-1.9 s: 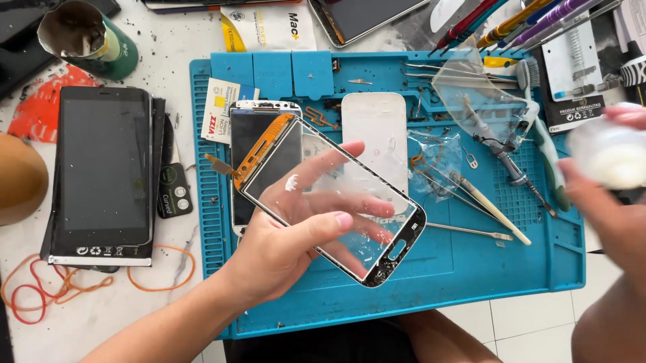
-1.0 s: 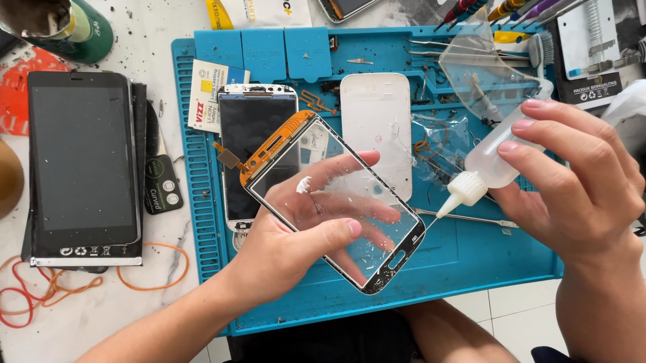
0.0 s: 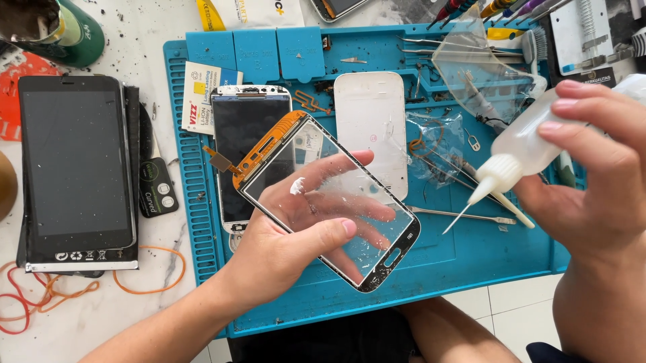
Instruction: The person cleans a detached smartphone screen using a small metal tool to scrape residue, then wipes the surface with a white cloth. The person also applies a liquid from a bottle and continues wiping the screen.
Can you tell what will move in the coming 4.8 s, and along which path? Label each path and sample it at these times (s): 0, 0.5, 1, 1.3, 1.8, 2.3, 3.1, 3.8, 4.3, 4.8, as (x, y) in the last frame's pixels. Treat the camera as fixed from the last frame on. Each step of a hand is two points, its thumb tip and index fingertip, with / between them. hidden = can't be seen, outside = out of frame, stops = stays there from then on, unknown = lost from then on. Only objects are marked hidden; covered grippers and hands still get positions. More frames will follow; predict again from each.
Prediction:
white-framed phone touchscreen glass: (327, 201) (330, 200) (333, 199) (333, 201) (329, 202) (327, 200) (329, 202) (330, 203) (328, 201) (332, 189)
translucent squeeze bottle with needle tip: (527, 141) outside outside outside outside stops
left hand: (356, 222)/(370, 156) (360, 223)/(374, 157) (366, 221)/(372, 157) (365, 225)/(373, 158) (358, 223)/(370, 157) (353, 221)/(368, 157) (360, 224)/(374, 161) (361, 224)/(373, 162) (360, 223)/(374, 164) (367, 212)/(370, 158)
right hand: (496, 158)/(552, 127) outside outside outside (637, 77)/(627, 93) (576, 191)/(554, 173) (403, 252)/(409, 250) (412, 237)/(412, 253) (413, 234)/(409, 250) (498, 189)/(497, 189)

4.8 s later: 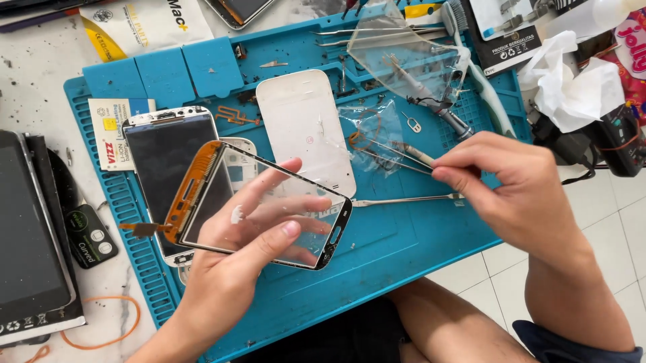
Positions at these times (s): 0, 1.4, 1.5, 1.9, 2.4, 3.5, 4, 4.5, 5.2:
white-framed phone touchscreen glass: (258, 206) (254, 208) (255, 208) (255, 208) (254, 207) (253, 209) (255, 211) (257, 229) (298, 174)
thin metal scraper tool: (409, 200) (387, 210) (387, 210) (385, 215) (386, 215) (387, 213) (403, 208) (391, 229) (404, 211)
left hand: (295, 224)/(297, 164) (278, 219)/(283, 163) (278, 219)/(283, 163) (280, 220)/(283, 161) (281, 222)/(282, 162) (281, 223)/(282, 165) (279, 225)/(284, 164) (281, 236)/(259, 149) (284, 220)/(280, 213)
right hand: (436, 169)/(435, 169) (364, 205)/(366, 214) (363, 208)/(366, 216) (362, 209)/(364, 218) (365, 210)/(367, 218) (367, 207)/(369, 218) (374, 211)/(374, 201) (356, 225)/(355, 219) (382, 242)/(377, 218)

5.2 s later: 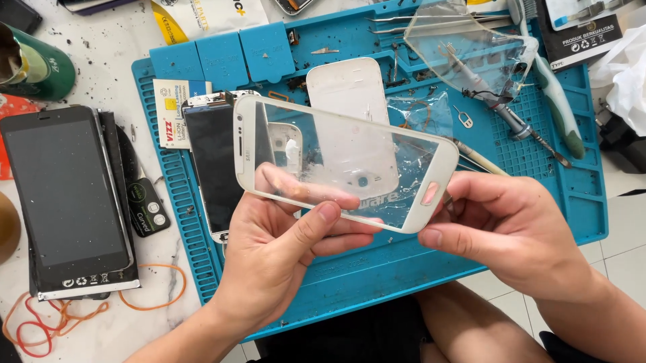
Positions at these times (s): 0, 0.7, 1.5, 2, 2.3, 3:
white-framed phone touchscreen glass: (345, 163) (329, 168) (333, 172) (331, 172) (335, 170) (339, 173)
thin metal scraper tool: (451, 209) (458, 214) (458, 209) (452, 231) stops
left hand: (333, 208)/(327, 200) (339, 219)/(299, 211) (339, 221)/(303, 208) (333, 215)/(304, 206) (331, 216)/(296, 200) (331, 227)/(298, 211)
right hand: (426, 238)/(421, 214) (429, 215)/(422, 179) (431, 215)/(448, 183) (422, 218)/(454, 192) (425, 214)/(453, 188) (428, 216)/(444, 197)

